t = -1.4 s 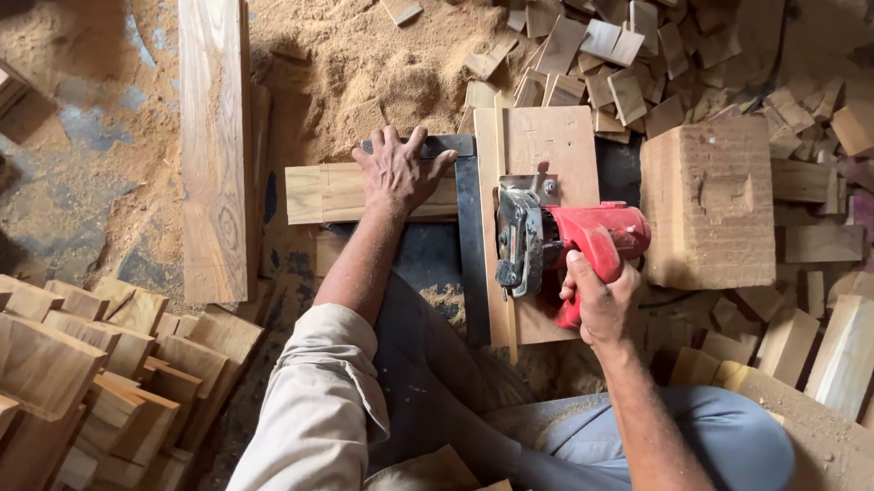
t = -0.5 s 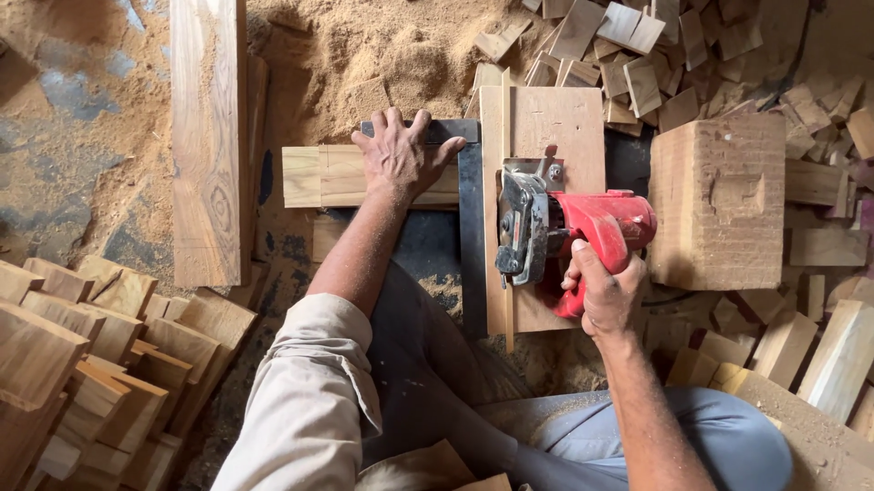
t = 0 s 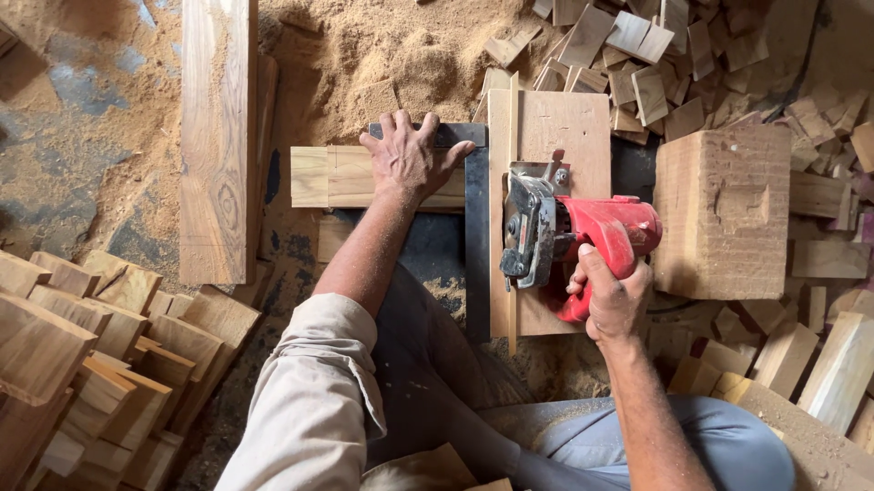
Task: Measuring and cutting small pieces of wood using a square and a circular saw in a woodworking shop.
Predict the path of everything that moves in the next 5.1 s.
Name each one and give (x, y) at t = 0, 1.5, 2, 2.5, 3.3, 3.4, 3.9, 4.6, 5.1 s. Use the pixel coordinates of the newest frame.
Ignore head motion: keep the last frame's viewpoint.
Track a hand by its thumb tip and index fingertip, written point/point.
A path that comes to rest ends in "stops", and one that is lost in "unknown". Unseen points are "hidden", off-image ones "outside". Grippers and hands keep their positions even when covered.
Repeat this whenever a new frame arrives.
red circular saw with wooden base plate: (576, 229) (570, 208) (566, 192) (563, 177) (557, 131) (558, 111) (748, 227) (759, 186) (759, 186)
right hand: (586, 249)/(582, 254) (586, 221)/(582, 224) (584, 204)/(581, 205) (584, 185)/(582, 188) (578, 123)/(577, 126) (578, 108)/(579, 108) (792, 220)/(789, 216) (746, 197)/(802, 173) (538, 156)/(532, 104)

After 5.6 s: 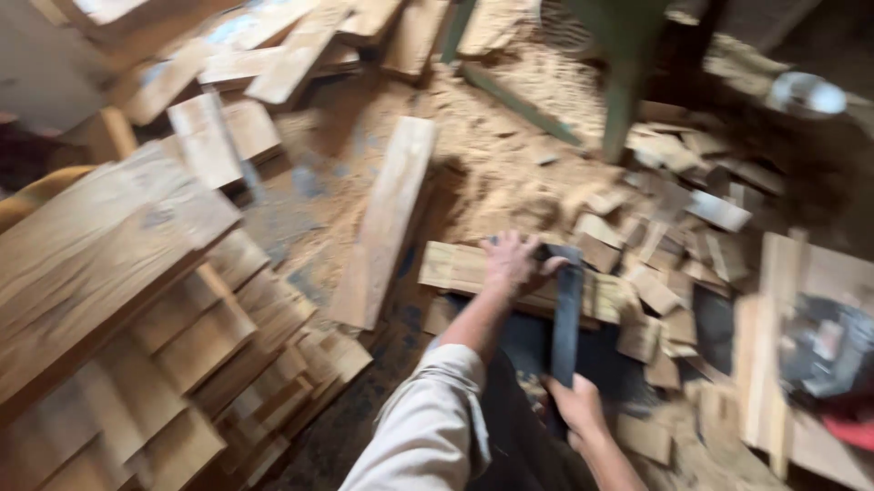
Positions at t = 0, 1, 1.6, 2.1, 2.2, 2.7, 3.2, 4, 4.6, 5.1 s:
red circular saw with wooden base plate: (833, 357) (833, 357) (833, 357) (809, 346) (809, 351) (776, 367) (660, 376) (660, 377) (657, 359) (656, 353)
black metal try square: (567, 307) (657, 286) (573, 304) (520, 293) (521, 298) (556, 311) (575, 313) (577, 319) (570, 310) (567, 308)
pale wooden plank with notched ends: (481, 270) (524, 269) (518, 288) (520, 273) (518, 276) (459, 272) (479, 273) (481, 281) (474, 275) (472, 274)
left hand: (563, 264)/(535, 243) (531, 298)/(531, 242) (564, 271)/(543, 249) (521, 259)/(499, 239) (516, 260)/(494, 240) (547, 267)/(523, 242) (569, 269)/(542, 247) (575, 274)/(547, 248) (567, 263)/(537, 242) (565, 263)/(535, 243)
right hand: (547, 374)/(550, 382) (613, 361)/(616, 368) (542, 387)/(566, 385) (843, 355)/outside (852, 358)/outside (799, 368)/(808, 364) (677, 392)/(679, 391) (677, 389)/(679, 392) (672, 375)/(670, 378) (669, 368)/(665, 374)

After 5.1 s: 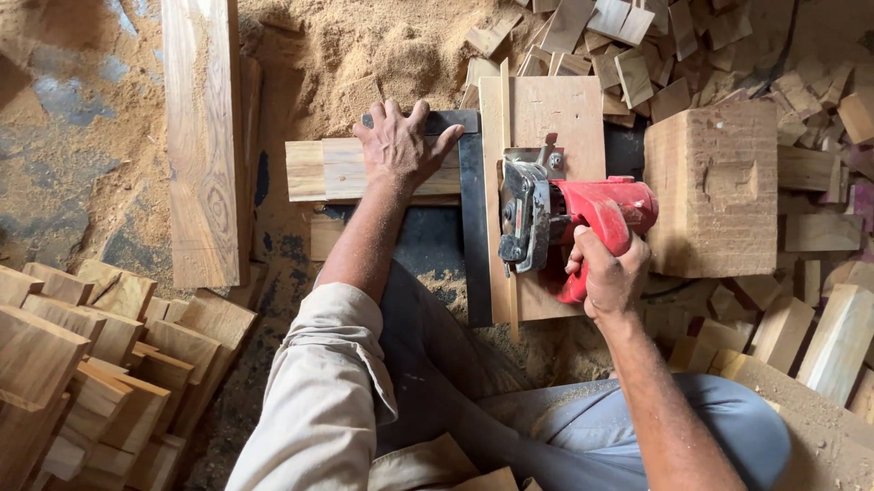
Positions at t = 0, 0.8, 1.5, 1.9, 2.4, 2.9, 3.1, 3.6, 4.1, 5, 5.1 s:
red circular saw with wooden base plate: (568, 211) (568, 205) (560, 187) (560, 168) (556, 153) (556, 116) (581, 137) (759, 209) (759, 180) (716, 166) (716, 166)
black metal try square: (472, 181) (471, 182) (468, 182) (468, 181) (466, 183) (464, 181) (464, 185) (457, 185) (461, 189) (476, 167) (470, 161)
pale wooden plank with notched ends: (355, 168) (354, 169) (351, 170) (351, 166) (348, 166) (346, 159) (346, 164) (339, 167) (347, 171) (366, 145) (360, 142)
left hand: (460, 129)/(421, 109) (458, 130)/(419, 108) (456, 132)/(417, 114) (455, 130)/(417, 115) (452, 130)/(417, 116) (453, 128)/(417, 112) (450, 128)/(415, 110) (443, 129)/(405, 107) (447, 130)/(408, 109) (458, 109)/(422, 92) (457, 104)/(420, 85)
right hand: (582, 228)/(579, 235) (582, 218)/(580, 224) (579, 198)/(576, 201) (580, 176)/(576, 175) (577, 157)/(575, 147) (577, 110)/(575, 111) (617, 125)/(616, 117) (814, 201)/(834, 178) (818, 176)/(842, 171) (521, 171)/(554, 158) (483, 224)/(492, 221)

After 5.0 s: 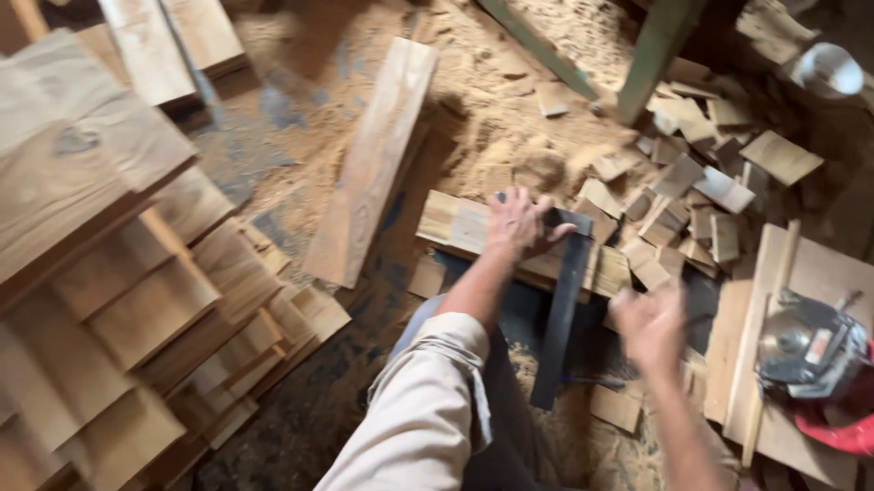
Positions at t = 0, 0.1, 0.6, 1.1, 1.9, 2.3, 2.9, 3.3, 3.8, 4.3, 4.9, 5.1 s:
black metal try square: (571, 280) (567, 272) (646, 263) (663, 234) (590, 239) (585, 280) (584, 279) (607, 271) (692, 272) (657, 284) (582, 275) (581, 279)
pale wooden plank with notched ends: (485, 229) (480, 225) (533, 242) (442, 235) outside (42, 296) stops
long brown-grained wooden plank: (373, 160) (373, 160) (373, 160) (373, 160) (373, 160) (373, 160) (382, 141) (393, 131) (542, 229) (508, 237) (507, 226) (512, 233)
left hand: (574, 228)/(544, 205) (573, 224)/(544, 200) (536, 267)/(551, 217) (457, 294)/(411, 197) (93, 365)/(47, 275) (219, 310)/(196, 261) (384, 216)/(340, 161) (382, 143)/(398, 143) (448, 247)/(477, 195) (446, 230)/(486, 191) (578, 230)/(562, 196) (577, 231)/(561, 199)
right hand: (613, 297)/(647, 296) (560, 331)/(568, 331) (602, 318)/(604, 325) (607, 278)/(605, 287) (563, 296)/(565, 303) (554, 343)/(559, 348) (553, 348)/(567, 351) (566, 338)/(572, 339) (612, 337)/(618, 337) (595, 347)/(603, 346) (540, 339)/(558, 338) (565, 331)/(588, 338)

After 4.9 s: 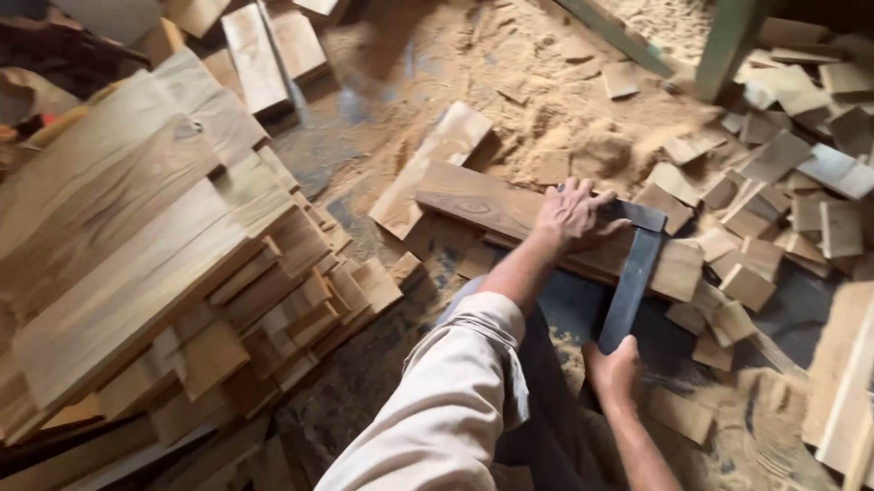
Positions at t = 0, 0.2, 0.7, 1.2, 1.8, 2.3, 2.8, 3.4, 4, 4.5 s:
red circular saw with wooden base plate: (858, 389) (858, 389) outside outside (709, 327) (705, 320) (701, 313) stops
black metal try square: (635, 273) (632, 277) (616, 279) (612, 273) stops
long brown-grained wooden plank: (546, 222) (551, 230) (517, 224) (514, 223) (507, 225) stops
left hand: (626, 225)/(610, 190) (625, 225)/(609, 193) (608, 221)/(588, 194) (611, 221)/(580, 192) (607, 219)/(577, 196) stops
right hand: (590, 340)/(612, 340) (615, 332)/(643, 340) outside outside (724, 343)/(727, 341) (717, 339)/(714, 342) (717, 336)/(713, 343) (718, 333)/(715, 338) stops

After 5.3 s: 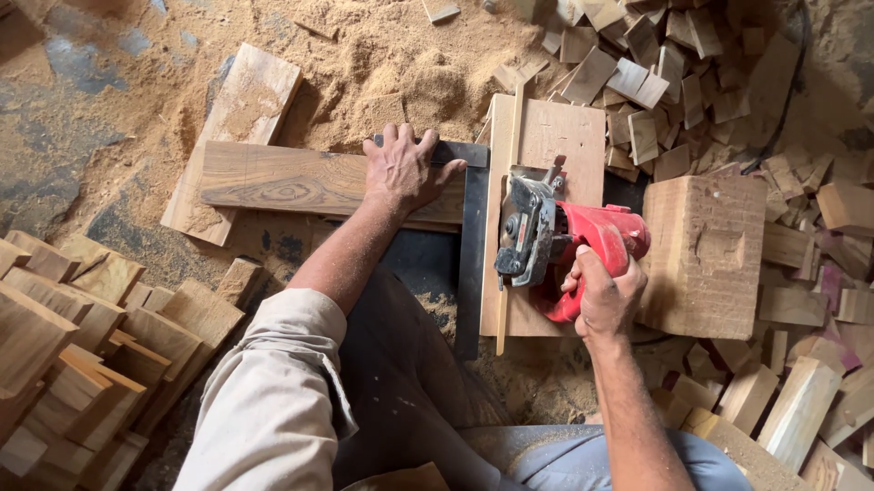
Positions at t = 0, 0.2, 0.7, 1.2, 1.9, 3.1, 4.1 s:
red circular saw with wooden base plate: (564, 235) (563, 229) (563, 209) (560, 195) (596, 185) (769, 260) (769, 260)
black metal try square: (474, 215) (474, 217) (473, 215) (471, 215) (471, 214) (487, 228) (505, 217)
long brown-grained wooden plank: (355, 184) (355, 184) (353, 183) (351, 183) (353, 181) (377, 190) (362, 188)
left hand: (462, 168)/(431, 139) (461, 168)/(430, 138) (462, 167)/(430, 140) (460, 166)/(429, 137) (459, 160)/(428, 127) (471, 166)/(441, 136) (460, 195)/(436, 134)
right hand: (584, 249)/(580, 249) (584, 244)/(580, 243) (585, 220)/(582, 218) (586, 199)/(584, 194) (640, 172)/(643, 159) (713, 245)/(751, 231) (489, 280)/(497, 282)

